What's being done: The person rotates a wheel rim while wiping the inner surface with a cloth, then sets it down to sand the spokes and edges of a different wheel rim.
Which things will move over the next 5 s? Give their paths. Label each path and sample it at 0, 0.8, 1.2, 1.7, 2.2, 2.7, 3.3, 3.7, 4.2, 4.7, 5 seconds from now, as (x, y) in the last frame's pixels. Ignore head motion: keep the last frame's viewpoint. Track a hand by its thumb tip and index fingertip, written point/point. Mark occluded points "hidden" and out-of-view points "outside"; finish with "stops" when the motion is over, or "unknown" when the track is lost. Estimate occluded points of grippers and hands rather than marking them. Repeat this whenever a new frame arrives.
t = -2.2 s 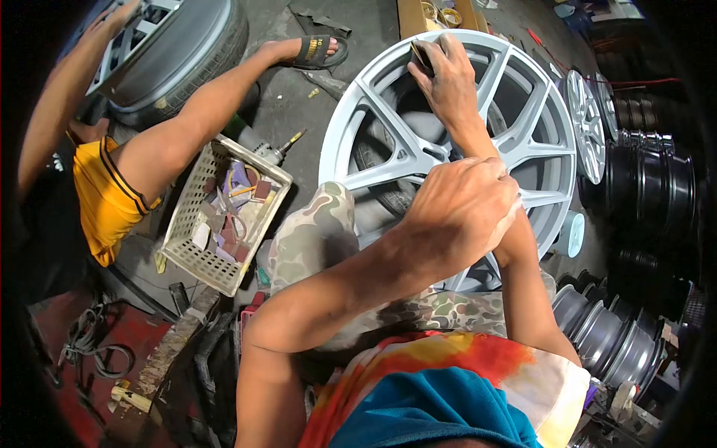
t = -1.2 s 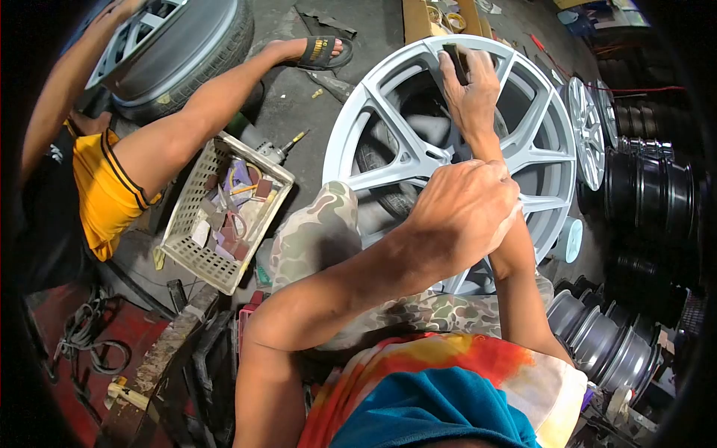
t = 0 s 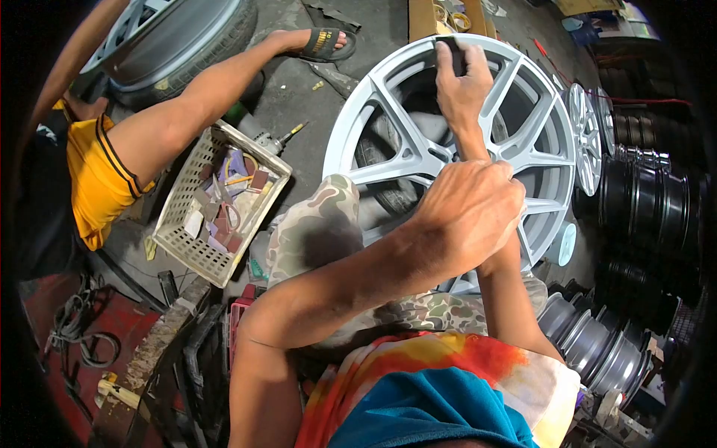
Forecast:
black and yellow sandpaper pad: (453, 56) (454, 58) (462, 50) (450, 55) (448, 54) (459, 51) (460, 49) (477, 52) (474, 53) (478, 61) (516, 133)
left hand: (512, 207)/(502, 198) (515, 208)/(509, 194) (520, 205)/(513, 190) (513, 202)/(504, 192) (516, 201)/(504, 191) (512, 197)/(499, 189) (514, 201)/(503, 193) (503, 212)/(489, 206) (407, 261)/(408, 255) (380, 265)/(379, 255) (402, 275)/(395, 256)
right hand: (440, 42)/(451, 39) (440, 45)/(450, 42) (449, 39)/(459, 38) (437, 42)/(445, 39) (439, 44)/(445, 40) (444, 39)/(453, 34) (446, 37)/(454, 33) (467, 39)/(482, 39) (466, 44)/(474, 42) (468, 47)/(478, 44) (505, 126)/(514, 115)

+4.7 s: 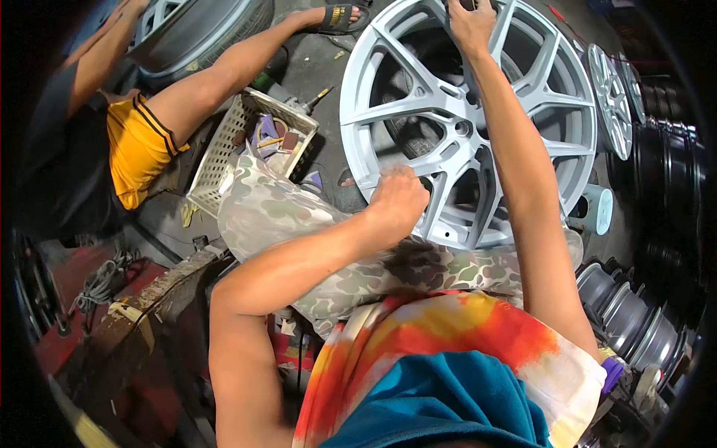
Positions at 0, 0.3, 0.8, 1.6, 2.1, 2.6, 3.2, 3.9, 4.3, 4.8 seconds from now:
black and yellow sandpaper pad: (468, 3) (520, 64) (559, 146) (584, 168) (595, 183) (586, 178) (581, 178) (584, 182) (576, 177) (573, 178)
left hand: (401, 199)/(400, 190) (425, 211)/(418, 192) (433, 286)/(432, 276) (505, 159)/(497, 145) (461, 114)/(455, 93) (464, 118)/(449, 96) (458, 119)/(448, 96) (460, 251)/(452, 229) (494, 219)/(482, 216) (473, 151)/(470, 140)
right hand: outside (507, 57)/(515, 48) (550, 141)/(555, 135) (578, 159)/(585, 155) (590, 174)/(597, 168) (582, 172)/(587, 163) (576, 175)/(581, 166) (579, 179)/(585, 168) (572, 174)/(578, 162) (569, 178)/(576, 167)

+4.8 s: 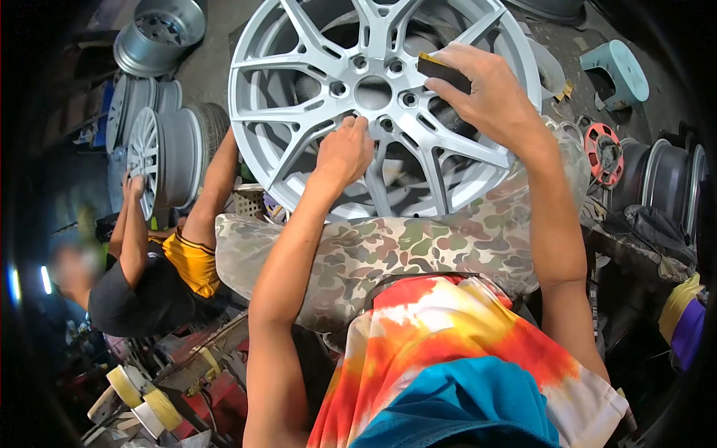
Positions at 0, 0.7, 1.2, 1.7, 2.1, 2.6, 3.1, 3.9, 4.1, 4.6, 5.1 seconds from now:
black and yellow sandpaper pad: (444, 73) (418, 100) (401, 101) (400, 92) (390, 106) (392, 101) (393, 99) outside outside stops
left hand: (367, 133)/(360, 125) (382, 96)/(383, 87) (374, 98)/(377, 100) (373, 105)/(389, 111) (363, 96)/(369, 92) (362, 97)/(370, 95) (362, 96)/(368, 96) (239, 33)/(237, 39) (237, 41)/(242, 53) stops
right hand: (435, 80)/(437, 57) (412, 111)/(410, 91) (401, 90)/(404, 89) (395, 93)/(395, 71) (390, 103)/(394, 95) (380, 100)/(378, 90) (377, 97)/(380, 94) outside outside outside outside

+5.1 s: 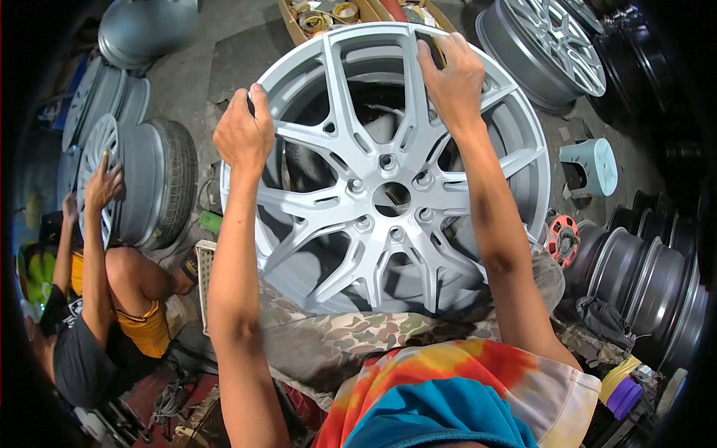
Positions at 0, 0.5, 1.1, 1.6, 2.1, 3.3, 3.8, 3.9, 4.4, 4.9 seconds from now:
black and yellow sandpaper pad: (432, 49) (429, 41) (399, 47) (353, 39) (352, 41) (347, 47) (348, 45) (346, 43) (357, 41) (345, 43)
right hand: (422, 42)/(429, 37) (417, 34)/(430, 29) (386, 39)/(402, 37) (334, 36)/(352, 36) (334, 36)/(347, 34) (330, 41)/(342, 30) (331, 39)/(344, 34) (330, 39)/(345, 31) (339, 30)/(348, 25) (328, 37)/(341, 25)

